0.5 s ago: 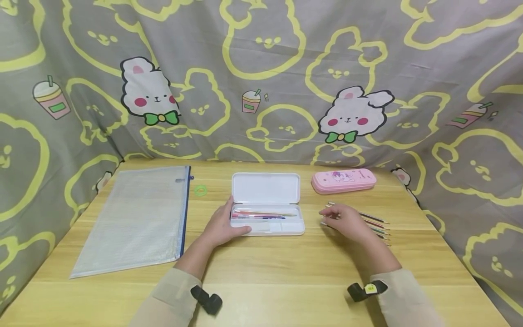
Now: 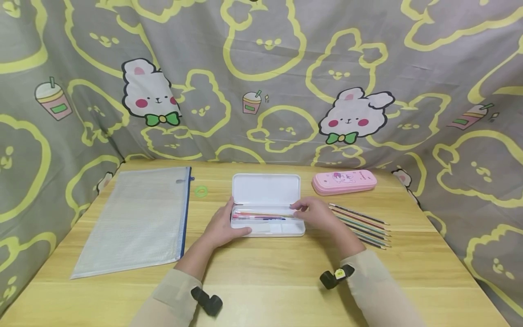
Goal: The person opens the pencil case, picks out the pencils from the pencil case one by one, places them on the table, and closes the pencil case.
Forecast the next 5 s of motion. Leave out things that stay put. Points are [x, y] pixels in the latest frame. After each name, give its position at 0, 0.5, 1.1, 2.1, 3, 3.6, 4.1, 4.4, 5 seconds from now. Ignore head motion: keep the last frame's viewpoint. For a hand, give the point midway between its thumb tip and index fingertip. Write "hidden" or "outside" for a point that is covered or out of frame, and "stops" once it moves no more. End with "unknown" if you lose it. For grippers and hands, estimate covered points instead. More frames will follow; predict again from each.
yellow pencil: [266, 214] [266, 214] [267, 213] [298, 206] [346, 232] [348, 239] stops
right hand: [294, 213] [285, 215] [284, 216] [320, 214] [369, 242] [372, 253] [371, 252] [363, 240] [319, 201]

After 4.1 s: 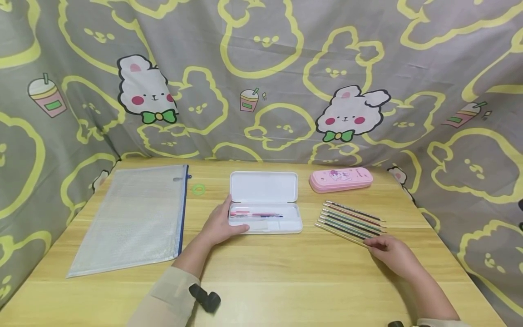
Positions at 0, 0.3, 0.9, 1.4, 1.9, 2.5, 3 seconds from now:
right hand: [367, 248] [359, 236] [316, 198] [298, 176] [297, 175] [302, 190] [303, 211]

